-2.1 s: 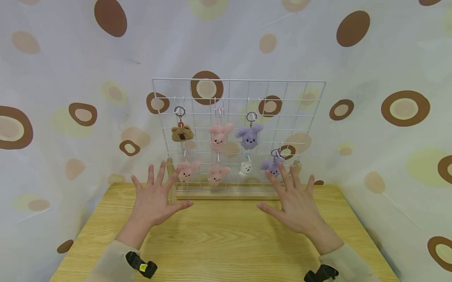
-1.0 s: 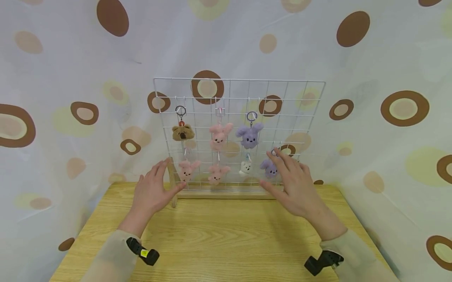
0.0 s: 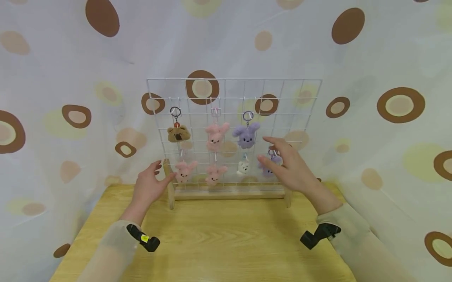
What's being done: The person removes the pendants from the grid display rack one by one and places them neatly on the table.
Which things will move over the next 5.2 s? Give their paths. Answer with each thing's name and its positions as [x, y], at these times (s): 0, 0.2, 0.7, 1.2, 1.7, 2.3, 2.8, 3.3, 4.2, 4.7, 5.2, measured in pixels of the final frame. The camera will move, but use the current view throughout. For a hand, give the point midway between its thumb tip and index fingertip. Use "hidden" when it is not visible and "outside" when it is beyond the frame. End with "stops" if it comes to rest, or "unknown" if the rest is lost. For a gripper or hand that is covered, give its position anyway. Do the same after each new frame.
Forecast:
purple plush bunny keychain: [246, 136] [246, 136] [246, 136] [246, 136] [246, 136] [238, 136] [238, 135] [247, 139] [254, 144] [264, 151] [270, 164]
right hand: [265, 147] [263, 144] [262, 137] [260, 130] [259, 124] [255, 122] [254, 120] [257, 121] [262, 125] [272, 131] [281, 145]

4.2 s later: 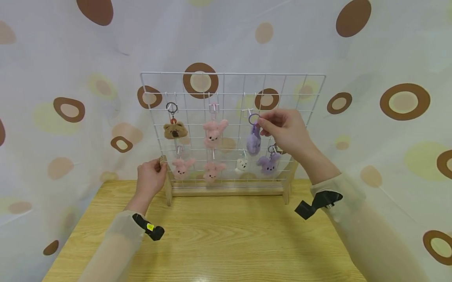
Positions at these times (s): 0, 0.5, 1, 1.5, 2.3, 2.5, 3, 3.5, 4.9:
purple plush bunny keychain: [254, 142] [263, 149] [269, 163] [276, 184] [279, 207] [282, 209] [284, 218] [282, 224] [275, 217]
right hand: [262, 122] [273, 129] [281, 143] [287, 167] [291, 192] [293, 196] [295, 205] [294, 210] [283, 201]

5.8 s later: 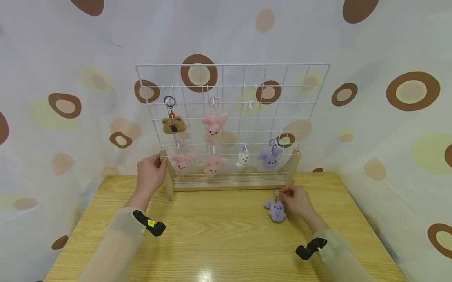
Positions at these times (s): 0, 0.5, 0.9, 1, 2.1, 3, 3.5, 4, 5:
right hand: [283, 192] [283, 191] [279, 186] [278, 185] [254, 164] [239, 139] [232, 132] [225, 126] [219, 115]

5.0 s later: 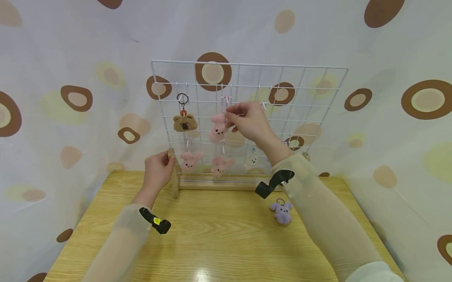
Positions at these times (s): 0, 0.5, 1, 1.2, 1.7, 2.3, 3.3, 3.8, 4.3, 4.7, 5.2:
pink plush bunny keychain: [218, 128] [216, 127] [216, 129] [219, 130] [223, 131] [225, 133] [231, 144] [238, 160] [244, 172] [250, 182] [259, 190]
right hand: [231, 115] [229, 113] [227, 112] [229, 110] [230, 108] [231, 108] [237, 123] [244, 136] [252, 150] [258, 160] [265, 171]

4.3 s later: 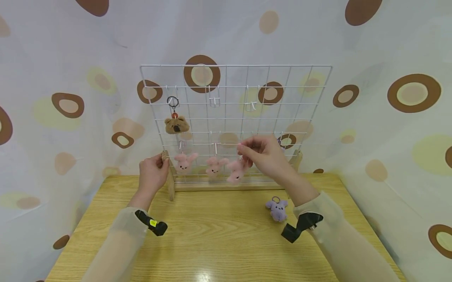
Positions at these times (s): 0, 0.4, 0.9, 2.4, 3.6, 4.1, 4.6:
pink plush bunny keychain: [236, 171] [242, 180] [251, 188] [260, 215] [254, 214] stops
right hand: [243, 150] [249, 159] [256, 170] [265, 196] [254, 188] [251, 186] [251, 187]

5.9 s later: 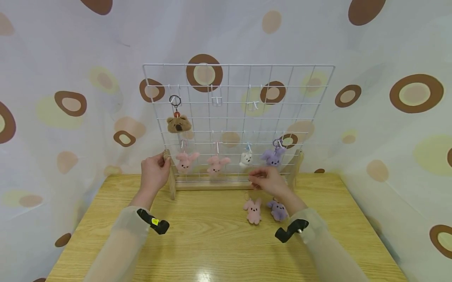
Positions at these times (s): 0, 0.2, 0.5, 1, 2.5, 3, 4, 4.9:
right hand: [254, 175] [252, 174] [248, 171] [237, 154] [205, 120] [193, 112] [186, 109] [184, 105]

